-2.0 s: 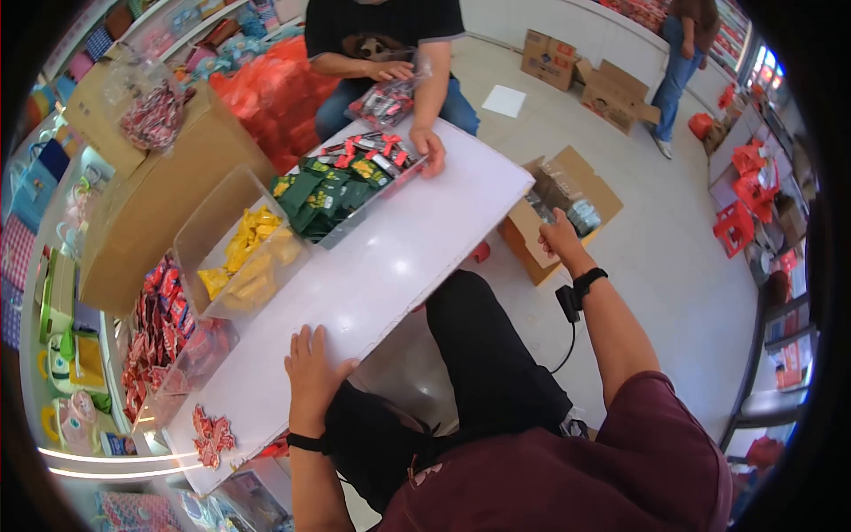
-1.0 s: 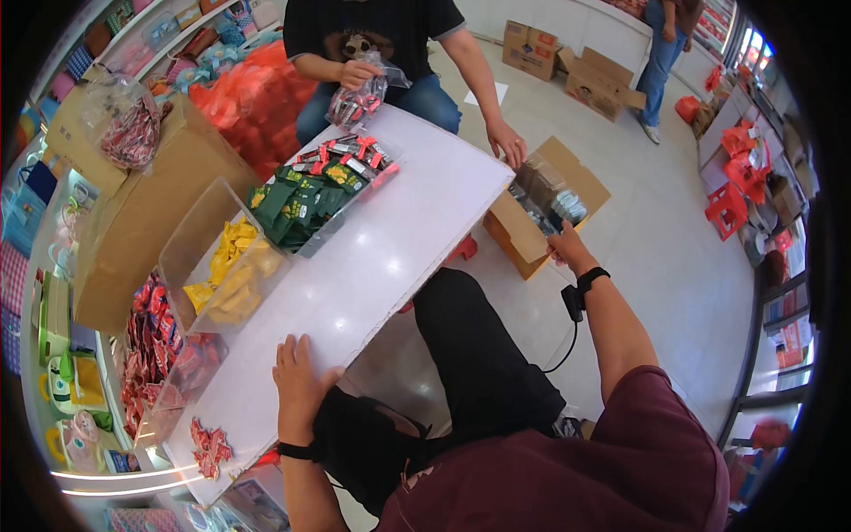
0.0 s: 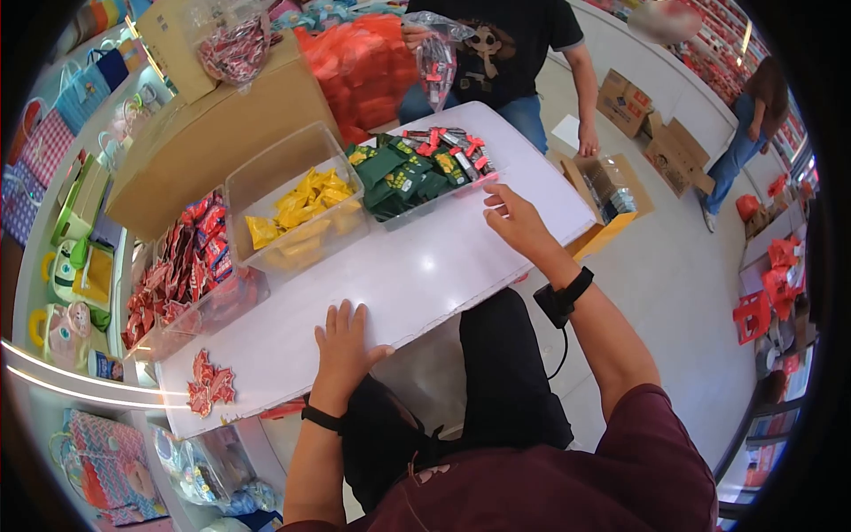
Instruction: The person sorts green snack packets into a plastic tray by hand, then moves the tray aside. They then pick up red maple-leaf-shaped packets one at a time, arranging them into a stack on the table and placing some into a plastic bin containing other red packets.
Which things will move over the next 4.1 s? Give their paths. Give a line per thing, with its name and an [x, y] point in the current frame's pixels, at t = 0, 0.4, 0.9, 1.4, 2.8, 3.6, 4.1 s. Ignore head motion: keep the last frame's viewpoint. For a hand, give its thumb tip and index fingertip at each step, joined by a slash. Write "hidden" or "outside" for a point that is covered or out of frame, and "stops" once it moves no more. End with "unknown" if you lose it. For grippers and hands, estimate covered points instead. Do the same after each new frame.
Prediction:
left hand: [388, 353]/[360, 308] [388, 351]/[358, 308] [247, 328]/[214, 309] [161, 316]/[137, 308] [480, 253]/[474, 229] [300, 373]/[287, 357] [281, 375]/[271, 362]
right hand: [487, 214]/[487, 188] [436, 221]/[434, 190] [474, 246]/[467, 224] [471, 247]/[464, 225] [465, 249]/[465, 226] [446, 253]/[440, 233] [382, 299]/[373, 291]

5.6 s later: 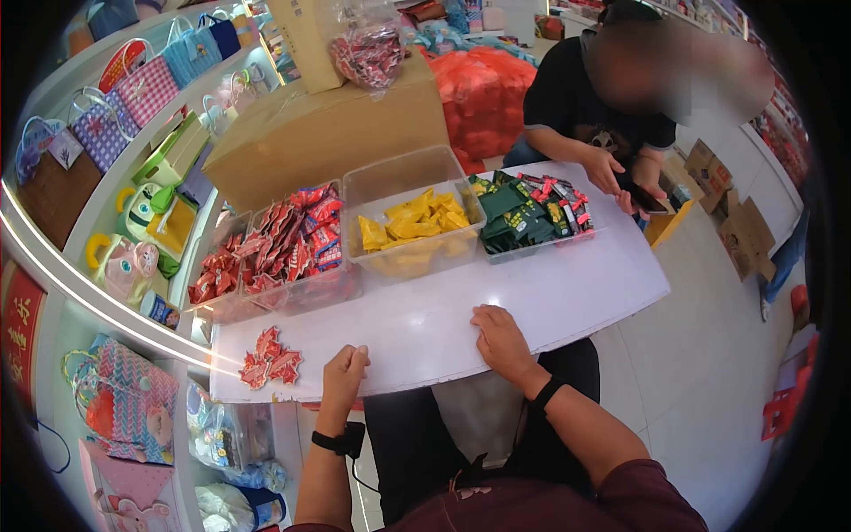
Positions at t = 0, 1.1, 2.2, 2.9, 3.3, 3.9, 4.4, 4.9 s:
left hand: [363, 349]/[365, 365] [367, 345]/[371, 363] [369, 344]/[373, 361] [358, 338]/[360, 335] [327, 300]/[297, 267] [334, 290]/[311, 254] [230, 286]/[211, 276] [224, 292]/[206, 280]
right hand: [485, 334]/[478, 322] [488, 335]/[480, 321] [564, 248]/[565, 219] [453, 265]/[438, 229] [449, 268]/[432, 234] [409, 240]/[407, 228] [403, 236]/[407, 233] [406, 239]/[411, 235]

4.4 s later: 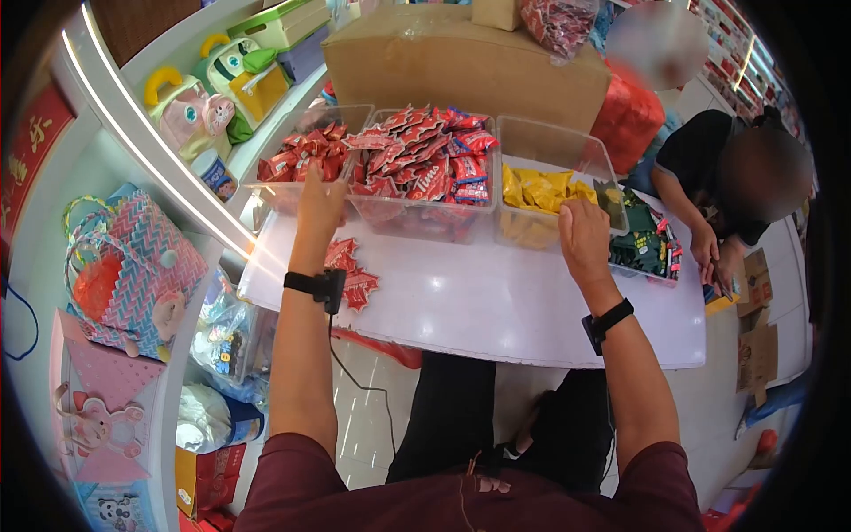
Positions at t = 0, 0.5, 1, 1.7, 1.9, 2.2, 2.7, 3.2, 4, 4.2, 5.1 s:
left hand: [339, 175]/[313, 155] [339, 179]/[315, 156] [518, 355]/[518, 300] [517, 354]/[517, 300] [521, 348]/[519, 301] [476, 213]/[474, 189] [421, 173]/[414, 159] [412, 158]/[407, 132] [402, 167]/[397, 144] [406, 168]/[399, 144] [412, 173]/[404, 144]
right hand: [564, 209]/[565, 207] [567, 213]/[571, 211] [579, 309]/[584, 292] [580, 338]/[592, 316] [581, 340]/[592, 315] [580, 339]/[592, 313] [575, 336]/[589, 312] [574, 338]/[589, 315] [636, 270]/[644, 244] [624, 271]/[631, 244] [616, 264]/[621, 233]

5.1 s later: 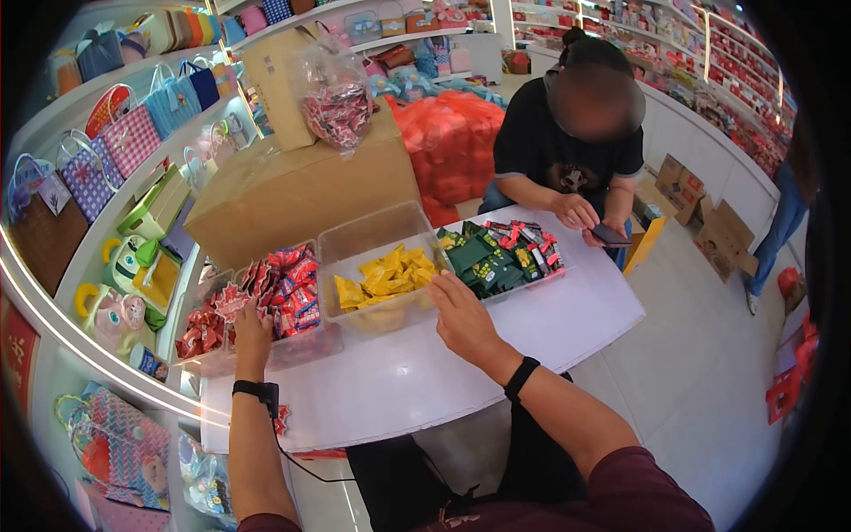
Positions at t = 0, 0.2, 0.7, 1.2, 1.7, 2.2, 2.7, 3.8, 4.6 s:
red maple-leaf packet: [231, 302] [232, 302] [231, 302] [231, 302] [234, 301] [238, 299] [238, 301] [231, 311] [262, 422]
left hand: [267, 318]/[252, 299] [270, 320]/[253, 298] [266, 321]/[252, 298] [266, 322]/[252, 299] [262, 322]/[251, 300] [260, 323]/[251, 301] [261, 322]/[250, 301] [250, 322]/[237, 304] [291, 430]/[268, 415]
right hand: [447, 314]/[432, 287] [446, 313]/[434, 286] [447, 315]/[434, 287] [446, 314]/[434, 286] [445, 317]/[436, 286] [449, 311]/[440, 285] [450, 312]/[441, 285] [440, 316]/[431, 288] [425, 323]/[413, 296]

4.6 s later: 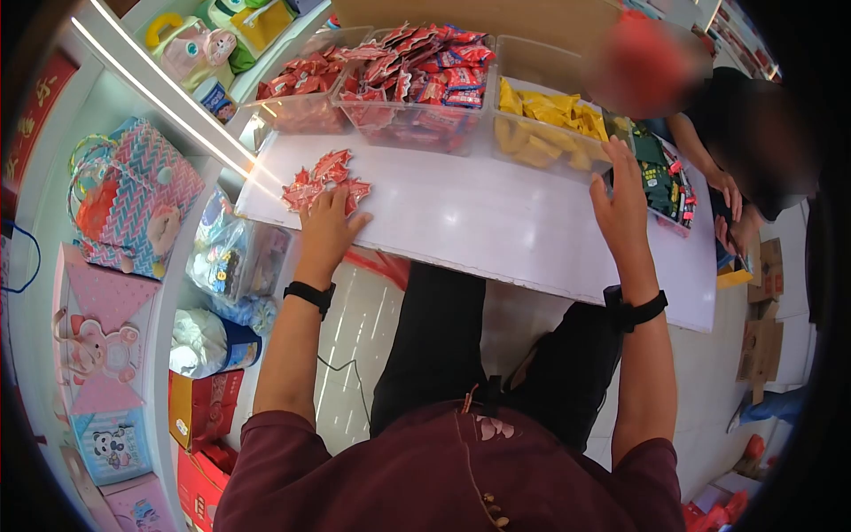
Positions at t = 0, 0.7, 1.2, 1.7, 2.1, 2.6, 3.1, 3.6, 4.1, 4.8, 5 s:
red maple-leaf packet: [348, 194] [456, 230] [462, 216] [462, 217] [467, 224] [467, 222] [474, 222] [512, 208] [535, 145] [489, 111] [499, 123]
red maple-leaf packet: [332, 168] [332, 168] [347, 167] [452, 214] [466, 219] [467, 218] [474, 219] [512, 205] [537, 143] [488, 109] [500, 121]
red maple-leaf packet: [300, 193] [300, 193] [300, 193] [300, 193] [300, 193] [342, 185] [468, 220] [509, 208] [534, 151] [487, 113] [497, 125]
red maple-leaf packet: [332, 194] [451, 214] [462, 211] [462, 213] [467, 218] [468, 217] [475, 218] [513, 204] [538, 141] [489, 108] [501, 121]
red maple-leaf packet: hidden hidden hidden hidden hidden hidden hidden hidden [387, 68] [469, 104] [494, 122]
left hand: [364, 217]/[344, 189] [400, 195]/[389, 187] [351, 178]/[342, 163] [444, 213]/[431, 201] [364, 172]/[341, 144] [349, 194]/[338, 181] [451, 199]/[441, 210] [427, 116]/[406, 113] [390, 69]/[379, 67] [461, 93]/[461, 104] [469, 97]/[458, 105]
right hand: [600, 178]/[608, 144] [468, 204]/[468, 212] [481, 209]/[469, 206] [486, 203]/[472, 201] [471, 214]/[468, 205] [475, 211]/[470, 203] [498, 193]/[476, 190] [512, 197]/[508, 190] [537, 137]/[535, 128] [494, 87]/[481, 85] [495, 110]/[491, 101]

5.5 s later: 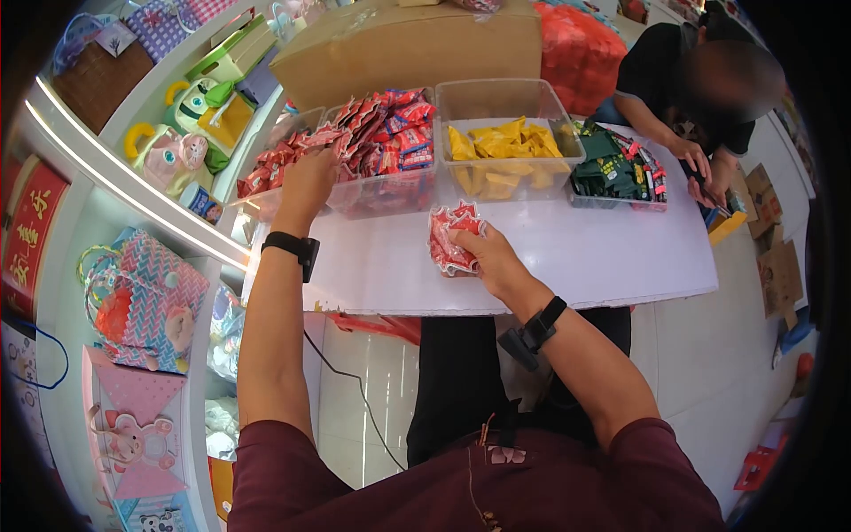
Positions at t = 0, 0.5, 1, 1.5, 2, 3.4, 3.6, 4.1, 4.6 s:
red maple-leaf packet: [456, 239] [453, 247] [437, 249] [413, 244] [391, 243] hidden hidden hidden hidden
red maple-leaf packet: [456, 238] [453, 245] [436, 248] [411, 243] [390, 242] hidden hidden hidden hidden
red maple-leaf packet: [455, 242] [451, 249] [435, 251] [408, 247] [386, 246] hidden hidden hidden hidden
red maple-leaf packet: [457, 237] [454, 244] [437, 247] [412, 242] [391, 240] hidden hidden hidden hidden
red maple-leaf packet: [453, 241] [450, 248] [432, 251] [405, 249] [382, 250] [368, 272] [360, 277] [349, 271] [351, 284]
small bunch of red maple-leaf packets: [335, 144] [343, 151] [400, 265] [362, 256] [366, 244] [330, 263] [324, 256] [311, 257] [315, 249]
left hand: [335, 168]/[329, 162] [318, 156]/[322, 159] [394, 249]/[401, 257] [348, 245]/[361, 244] [353, 242]/[347, 235] [333, 263]/[312, 244] [344, 277]/[319, 250] [351, 280]/[326, 252] [325, 176]/[299, 150]
right hand: [453, 230]/[452, 225] [448, 236]/[448, 233] [443, 228]/[433, 234] [408, 237]/[412, 229] [382, 241]/[400, 233] [387, 258]/[388, 249] [383, 263]/[384, 255] [368, 270]/[362, 257] [399, 257]/[393, 254]

